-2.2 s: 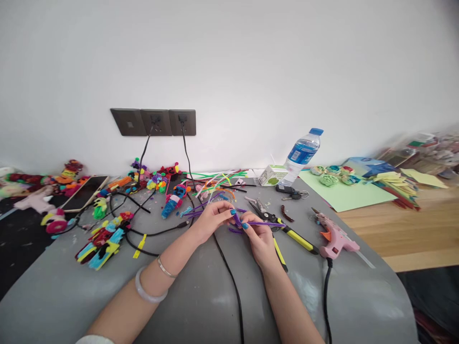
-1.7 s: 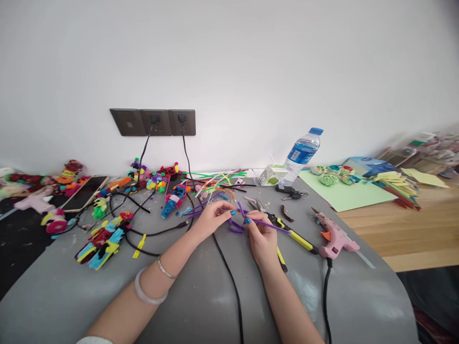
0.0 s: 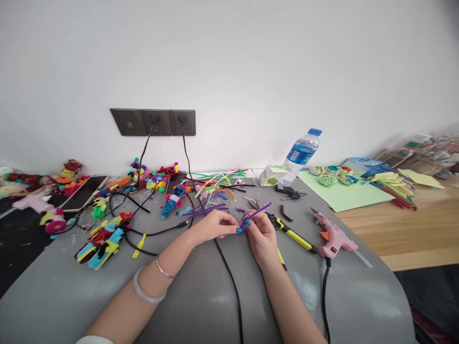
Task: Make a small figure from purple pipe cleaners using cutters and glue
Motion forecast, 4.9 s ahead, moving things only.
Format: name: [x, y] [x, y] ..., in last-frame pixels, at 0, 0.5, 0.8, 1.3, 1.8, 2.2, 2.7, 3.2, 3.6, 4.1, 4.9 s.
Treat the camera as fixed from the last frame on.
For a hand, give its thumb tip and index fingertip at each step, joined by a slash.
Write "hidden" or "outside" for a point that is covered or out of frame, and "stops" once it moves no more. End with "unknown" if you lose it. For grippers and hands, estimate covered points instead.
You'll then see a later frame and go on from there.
purple pipe cleaner: [254, 214] [253, 219] [253, 220] [252, 220] [252, 222] [254, 216] [255, 215] [254, 217] [248, 204] [249, 207] [248, 211]
left hand: [242, 229]/[238, 233] [237, 218]/[239, 217] [236, 217]/[237, 220] [237, 213]/[236, 213] [237, 214]/[238, 212] [238, 221]/[241, 216] [240, 225]/[241, 221] [241, 217]/[238, 217] [235, 210]/[231, 207] [235, 211]/[232, 208] [233, 213]/[232, 211]
right hand: [247, 220]/[248, 217] [248, 219]/[253, 219] [247, 218]/[253, 219] [247, 219]/[247, 218] [246, 220]/[248, 220] [253, 218]/[251, 216] [253, 217]/[253, 214] [252, 217]/[252, 214] [273, 239]/[269, 231] [325, 244]/[323, 245] [328, 250]/[317, 263]

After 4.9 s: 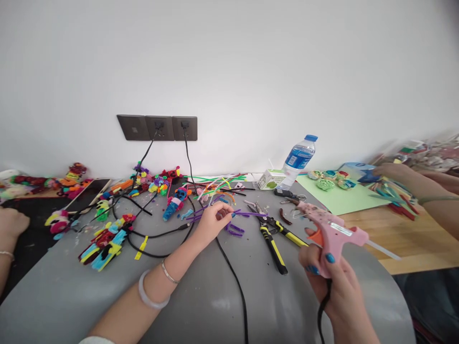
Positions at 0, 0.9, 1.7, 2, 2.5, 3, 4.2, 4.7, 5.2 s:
purple pipe cleaner: [249, 214] [247, 209] [246, 209] [247, 209] [247, 210] [246, 209] [243, 203] stops
pink glue gun with orange trigger: [332, 232] [268, 234] [267, 233] [267, 233] [267, 233] [266, 233] [367, 242] [348, 245] [340, 252]
left hand: [234, 216]/[233, 214] [227, 212]/[230, 211] [228, 212]/[230, 211] [228, 212]/[231, 211] [228, 212]/[231, 211] [227, 211]/[230, 210] [226, 207]/[228, 207] stops
right hand: [326, 252]/[316, 265] [264, 248]/[253, 248] [263, 248]/[253, 248] [262, 249]/[252, 249] [262, 249]/[254, 250] [261, 248]/[254, 251] [358, 246]/[344, 251] [347, 246]/[333, 245] [342, 263]/[353, 284]

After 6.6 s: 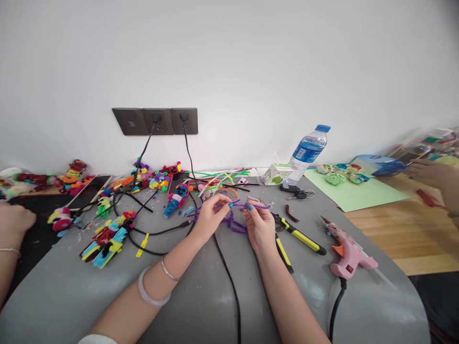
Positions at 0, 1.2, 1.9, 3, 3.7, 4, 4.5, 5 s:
left hand: [231, 205]/[231, 204] [237, 211]/[239, 211] [239, 213]/[241, 213] [242, 217]/[244, 218] [242, 217]/[244, 217] [243, 217]/[244, 216] [241, 218]/[244, 216] [241, 221]/[245, 218]
right hand: [248, 204]/[250, 202] [254, 205]/[256, 206] [256, 204]/[257, 206] stops

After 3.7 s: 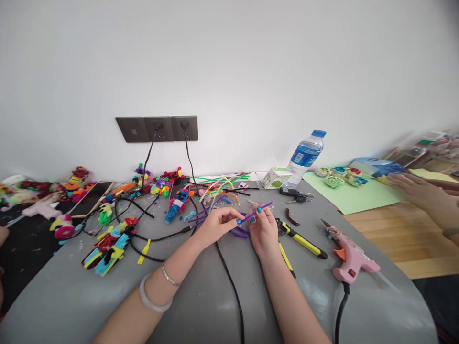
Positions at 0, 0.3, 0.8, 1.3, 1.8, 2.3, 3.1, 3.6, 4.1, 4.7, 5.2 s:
left hand: [242, 221]/[244, 222] [243, 221]/[245, 221] [242, 222]/[245, 220] [242, 226]/[246, 223] [242, 226]/[246, 223] [241, 218]/[241, 214] [232, 217]/[236, 215] [233, 216]/[236, 215] [235, 217]/[239, 217] [229, 211]/[235, 213] [228, 210]/[235, 213]
right hand: [257, 208]/[257, 210] [257, 208]/[258, 210] [258, 207]/[258, 210] [258, 208]/[257, 211] [258, 208]/[258, 211] [259, 208]/[261, 209] [256, 209]/[257, 211] [255, 210]/[256, 211] [256, 209]/[257, 210] [248, 209]/[247, 206] [257, 208]/[245, 207]

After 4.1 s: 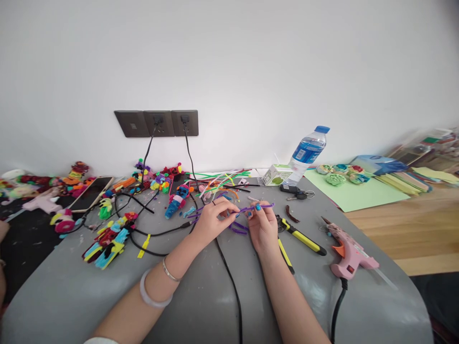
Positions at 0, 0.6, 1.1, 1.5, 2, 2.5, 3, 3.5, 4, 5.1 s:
left hand: [235, 213]/[239, 213] [229, 207]/[235, 209] [228, 206]/[235, 209] [230, 208]/[236, 210] [231, 209]/[238, 212] [231, 209]/[238, 212] [232, 209]/[238, 211] stops
right hand: [256, 205]/[257, 206] [248, 206]/[247, 203] [258, 205]/[245, 203] [244, 208]/[243, 205] [243, 208]/[244, 206] [244, 208]/[245, 207] [244, 209]/[245, 210] stops

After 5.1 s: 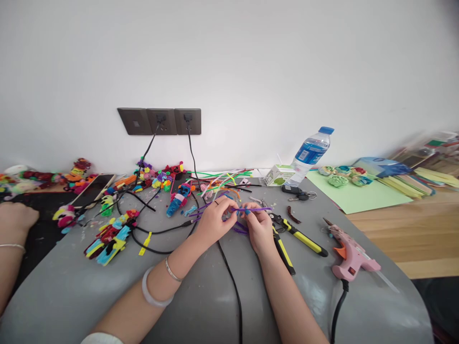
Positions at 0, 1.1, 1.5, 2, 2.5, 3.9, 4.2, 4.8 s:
blue pipe cleaner figure: [179, 200] [179, 200] [179, 200] [179, 200] [179, 200] [177, 209] [178, 208] [184, 202]
left hand: [232, 212]/[237, 212] [232, 212]/[237, 211] [232, 213]/[238, 211] [232, 212]/[237, 211] [226, 206]/[231, 202] [205, 198]/[204, 186] [200, 195]/[201, 178] [233, 213]/[238, 208]

